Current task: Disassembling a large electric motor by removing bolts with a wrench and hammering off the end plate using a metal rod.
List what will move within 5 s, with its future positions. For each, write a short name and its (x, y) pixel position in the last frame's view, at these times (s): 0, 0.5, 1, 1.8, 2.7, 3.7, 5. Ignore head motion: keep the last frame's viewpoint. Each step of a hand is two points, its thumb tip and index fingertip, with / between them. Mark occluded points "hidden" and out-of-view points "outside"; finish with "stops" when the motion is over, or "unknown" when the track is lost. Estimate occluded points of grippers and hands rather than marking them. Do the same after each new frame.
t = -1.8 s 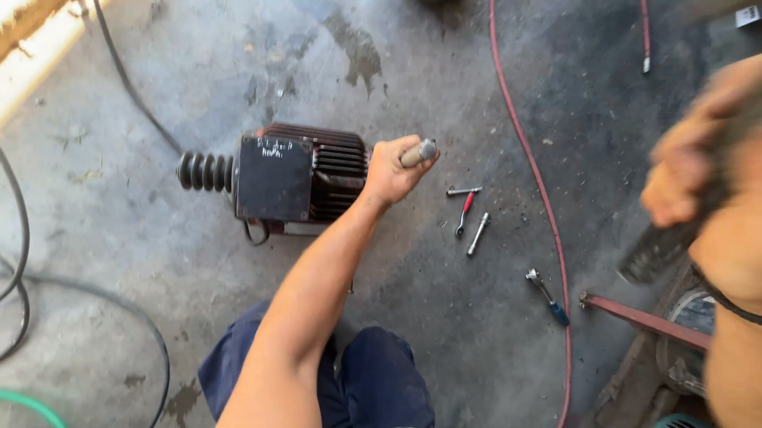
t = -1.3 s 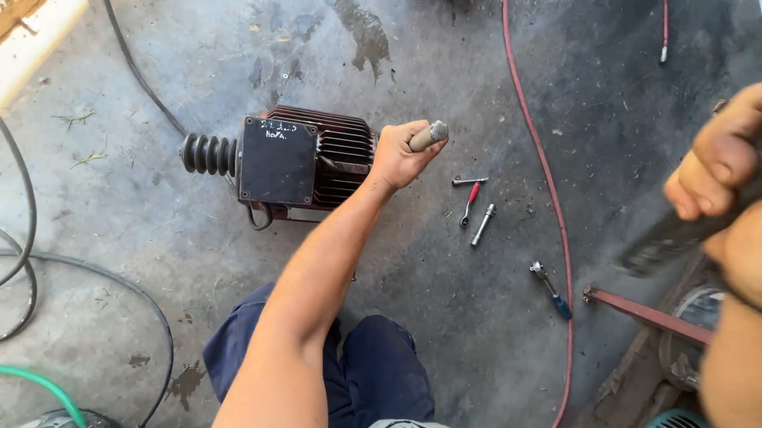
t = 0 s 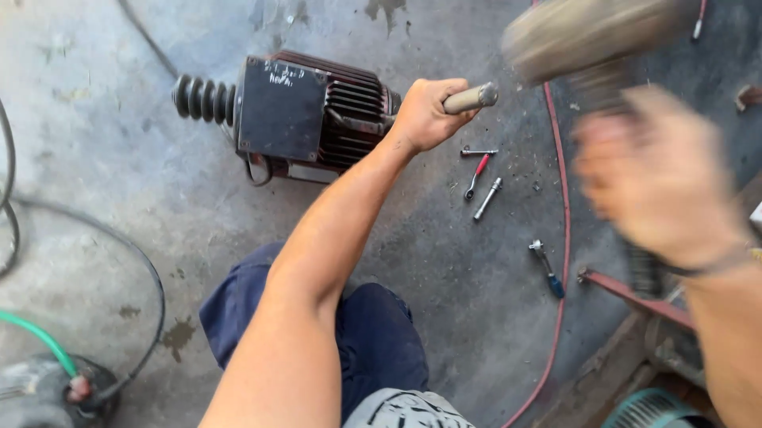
short steel sledgehammer: (605, 101) (594, 107) (574, 131) (412, 303) (420, 264) (397, 348) (409, 365)
long steel chisel rod: (435, 108) (433, 107) (428, 105) (430, 233) (371, 239) stops
left hand: (471, 113)/(460, 111) (470, 113)/(458, 110) (466, 105)/(451, 110) (450, 275)/(456, 259) (379, 267)/(379, 267) (374, 264)/(378, 263) (368, 260)/(371, 257)
right hand: (595, 131)/(592, 126) (581, 125)/(583, 129) (557, 149)/(559, 163) (406, 286)/(403, 298) (415, 259)/(417, 269) (398, 353)/(402, 343) (396, 345)/(403, 353)

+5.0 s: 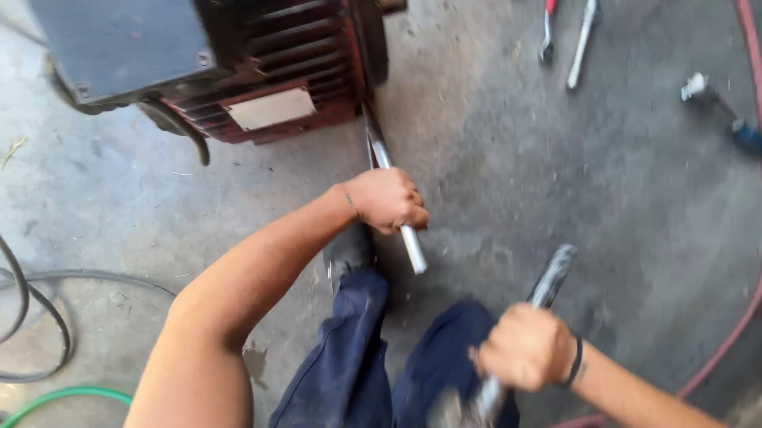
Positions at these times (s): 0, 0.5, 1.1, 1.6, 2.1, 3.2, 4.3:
short steel sledgehammer: (500, 374) (488, 314) (485, 352) (515, 324) (625, 287) hidden hidden
long steel chisel rod: (393, 193) (394, 196) (395, 190) (364, 236) hidden hidden outside
left hand: (404, 222)/(407, 216) (407, 227)/(403, 220) (411, 222)/(407, 215) (412, 261)/(375, 258) unknown
right hand: (471, 345)/(487, 355) (472, 281)/(477, 285) (463, 325)/(486, 340) (514, 342)/(530, 331) (615, 330)/(627, 311) unknown

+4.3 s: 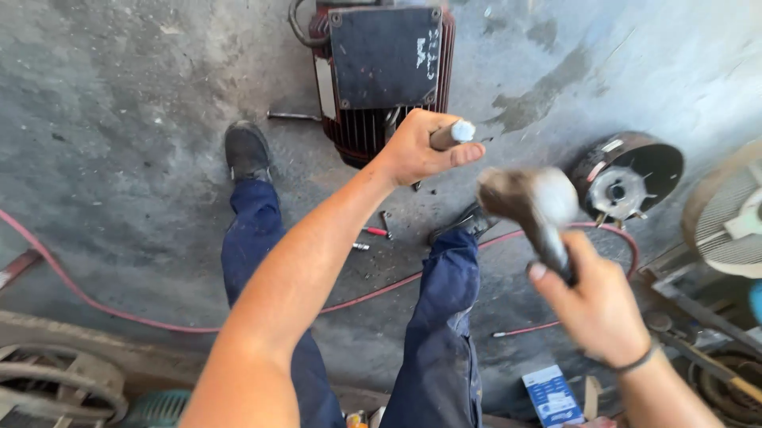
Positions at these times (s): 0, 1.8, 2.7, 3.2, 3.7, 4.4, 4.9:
short steel sledgehammer: (551, 244) (501, 171) (588, 169) (603, 159) (629, 146) (555, 184) (548, 182)
long steel chisel rod: (426, 143) (392, 139) (443, 148) (424, 136) (428, 138) (428, 128) (428, 126)
left hand: (478, 153)/(455, 157) (427, 145)/(409, 150) (480, 161)/(478, 155) (459, 140)/(454, 140) (462, 146)/(455, 143) (464, 137)/(460, 134) (463, 136)/(459, 135)
right hand: (541, 277)/(549, 250) (540, 212)/(538, 181) (574, 170)/(573, 181) (600, 170)/(591, 175) (606, 165)/(603, 163) (545, 201)/(540, 199) (537, 197)/(533, 196)

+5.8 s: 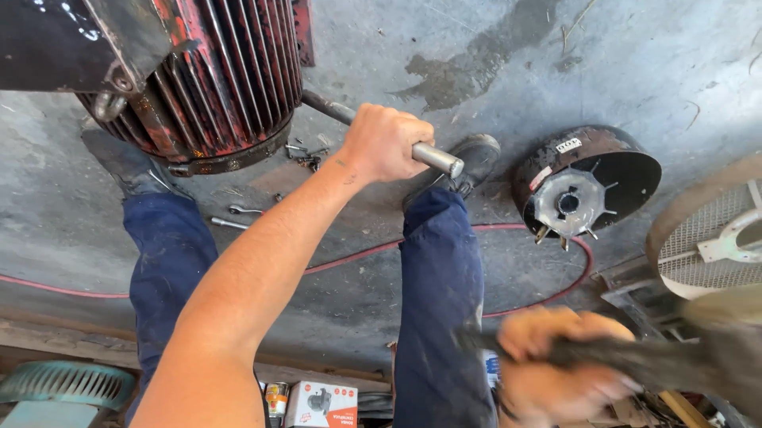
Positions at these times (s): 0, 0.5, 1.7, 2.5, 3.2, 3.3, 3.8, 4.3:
short steel sledgehammer: (649, 357) (651, 347) (539, 278) (395, 341) (532, 335) (524, 331) (524, 323) (562, 409)
long steel chisel rod: (379, 131) (382, 129) (408, 211) (261, 336) (337, 243) (336, 236) (348, 232) (353, 234)
left hand: (423, 157)/(416, 149) (423, 152)/(418, 144) (443, 249)/(440, 246) (310, 399)/(292, 392) (397, 245)/(386, 254) (399, 241)/(388, 252) (416, 254)/(402, 261) (434, 247)/(397, 257)
right hand: (595, 354)/(563, 318) (655, 353)/(626, 314) (554, 290)/(509, 296) (400, 341)/(385, 365) (528, 337)/(509, 341) (520, 337)/(503, 341) (512, 337)/(496, 340) outside/(505, 398)

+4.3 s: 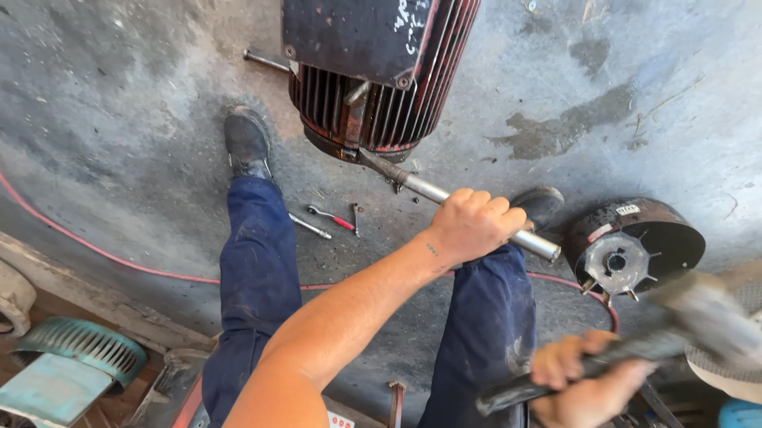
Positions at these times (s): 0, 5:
short steel sledgehammer: (643, 347) outside
long steel chisel rod: (456, 203) (501, 203)
left hand: (528, 217)/(496, 222) (555, 182)/(553, 197)
right hand: (647, 363)/(587, 346) outside/(753, 292)

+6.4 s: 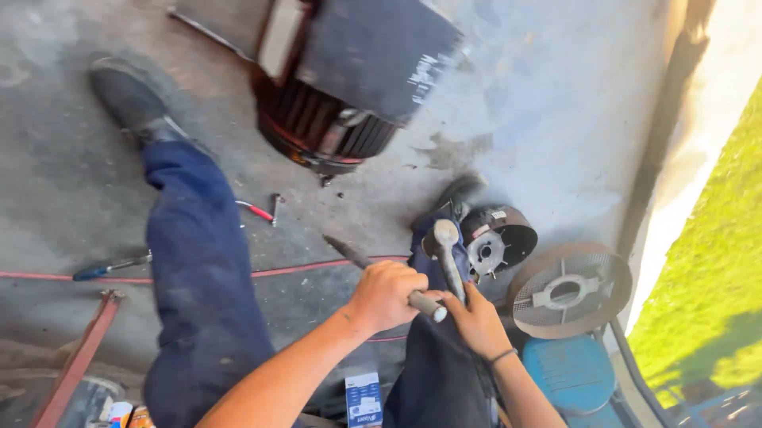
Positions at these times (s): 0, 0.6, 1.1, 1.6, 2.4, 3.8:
short steel sledgehammer: (451, 271) (491, 189) (497, 220) (575, 204) (657, 249) (465, 281)
long steel chisel rod: (383, 279) (438, 150) (475, 120) (471, 116) (481, 244) (358, 198)
left hand: (437, 295)/(410, 298) (472, 178)/(476, 159) (512, 133)/(521, 115) (509, 120)/(502, 111) (516, 262)/(504, 260) (363, 210)/(361, 175)
right hand: (448, 300)/(453, 293) (481, 187)/(478, 199) (487, 216)/(487, 227) (574, 209)/(561, 218) (681, 205)/(656, 203) (463, 274)/(453, 287)

